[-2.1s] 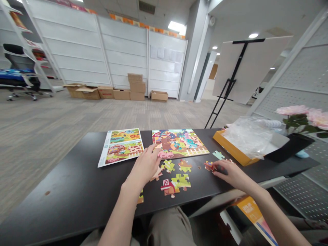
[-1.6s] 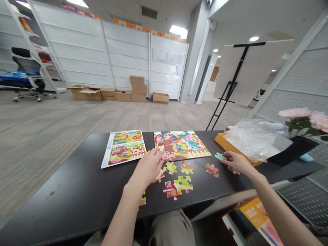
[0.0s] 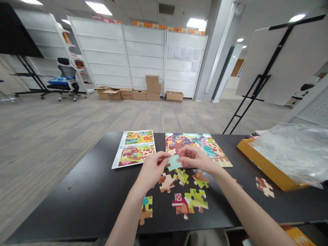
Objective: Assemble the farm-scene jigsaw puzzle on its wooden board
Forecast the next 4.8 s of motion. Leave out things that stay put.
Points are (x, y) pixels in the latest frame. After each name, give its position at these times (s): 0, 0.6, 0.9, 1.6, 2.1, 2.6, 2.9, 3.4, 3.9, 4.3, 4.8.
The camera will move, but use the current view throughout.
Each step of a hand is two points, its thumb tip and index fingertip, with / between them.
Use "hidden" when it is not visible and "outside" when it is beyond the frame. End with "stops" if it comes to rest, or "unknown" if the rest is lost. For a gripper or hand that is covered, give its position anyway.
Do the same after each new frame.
mint-green jigsaw piece: (174, 163) (172, 164) (172, 161) (172, 161) (170, 158) (173, 157) (198, 135) (204, 134) (203, 136) stops
left hand: (169, 159)/(172, 158) (167, 158)/(170, 156) (165, 161)/(169, 156) (166, 166)/(171, 153) (163, 164)/(167, 153) (166, 164)/(168, 152) (165, 163)/(167, 151) (167, 159)/(169, 151) (170, 159)/(172, 151) (170, 159)/(172, 152) (170, 160)/(172, 155)
right hand: (180, 160)/(179, 156) (176, 163)/(179, 159) (177, 159)/(179, 157) (177, 157)/(179, 157) (175, 165)/(172, 153) (178, 162)/(173, 152) (202, 139)/(199, 134) (208, 136)/(205, 132) (206, 137)/(203, 134) stops

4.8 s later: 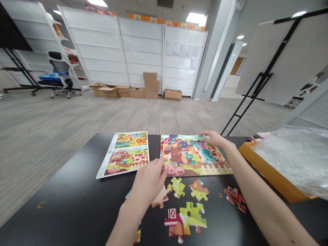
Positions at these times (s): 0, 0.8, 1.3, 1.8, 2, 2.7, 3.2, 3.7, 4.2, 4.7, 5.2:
left hand: (164, 168)/(167, 162) (164, 170)/(167, 164) (165, 170)/(168, 166) (166, 170)/(168, 167) (166, 170)/(168, 166) (164, 170)/(166, 168) (164, 170)/(166, 169) (163, 170)/(165, 169) (166, 174)/(166, 172) stops
right hand: (203, 140)/(199, 137) (203, 140)/(199, 137) (203, 139)/(199, 137) (202, 139)/(198, 137) (202, 139)/(198, 137) (202, 138)/(201, 138) (202, 138)/(200, 137) (196, 140)/(195, 141) (174, 145)/(172, 141) (175, 147)/(172, 142) (176, 145)/(176, 143)

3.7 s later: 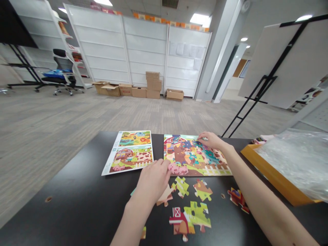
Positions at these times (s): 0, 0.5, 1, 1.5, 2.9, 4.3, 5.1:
left hand: (168, 169)/(169, 168) (170, 173)/(171, 171) (170, 173)/(171, 171) (169, 173)/(170, 172) (147, 165)/(148, 161) (121, 167)/(121, 166) (164, 187)/(167, 185)
right hand: (199, 140)/(198, 141) (178, 145)/(176, 141) (179, 147)/(175, 142) (180, 145)/(179, 143) (196, 153)/(194, 153) (197, 154)/(195, 154) (198, 151)/(197, 151)

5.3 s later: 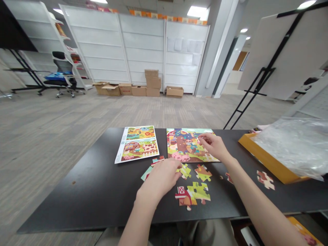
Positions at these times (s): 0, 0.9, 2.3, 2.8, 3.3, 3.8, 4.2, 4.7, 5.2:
lime-green jigsaw piece: (184, 172) (184, 172) (203, 132) (197, 132) stops
left hand: (179, 172)/(182, 171) (181, 180)/(179, 175) (177, 167)/(176, 159) stops
right hand: (199, 139)/(198, 140) (199, 140)/(198, 140) (202, 134)/(203, 133) (198, 131)/(200, 130) (198, 133)/(199, 132) (198, 135)/(199, 133) stops

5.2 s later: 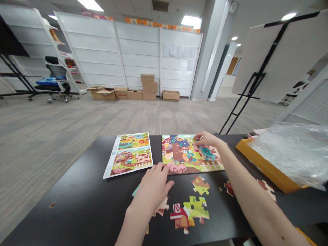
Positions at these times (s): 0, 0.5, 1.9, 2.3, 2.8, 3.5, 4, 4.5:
left hand: (171, 181)/(170, 171) (171, 181)/(171, 170) (171, 180)/(170, 171) (171, 180)/(170, 171) (171, 179)/(170, 171) (153, 169)/(157, 164) (134, 204)/(133, 199) (124, 240)/(130, 218)
right hand: (195, 144)/(194, 140) (194, 143)/(192, 140) (190, 137)/(189, 137) (190, 137)/(189, 137) (198, 132)/(197, 132) (208, 145)/(208, 147) stops

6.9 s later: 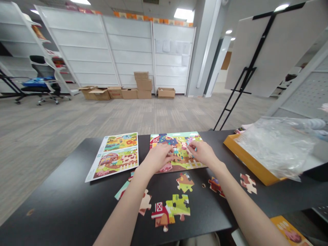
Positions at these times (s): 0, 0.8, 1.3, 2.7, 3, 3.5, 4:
left hand: (174, 157)/(172, 154) (174, 159)/(174, 157) (173, 159)/(174, 158) (141, 159)/(144, 155) (142, 176)/(144, 174) (165, 186)/(166, 184) (163, 233)/(163, 200)
right hand: (188, 147)/(190, 150) (186, 149)/(189, 152) (186, 151)/(184, 152) (184, 152)/(182, 152) (185, 149)/(185, 150) stops

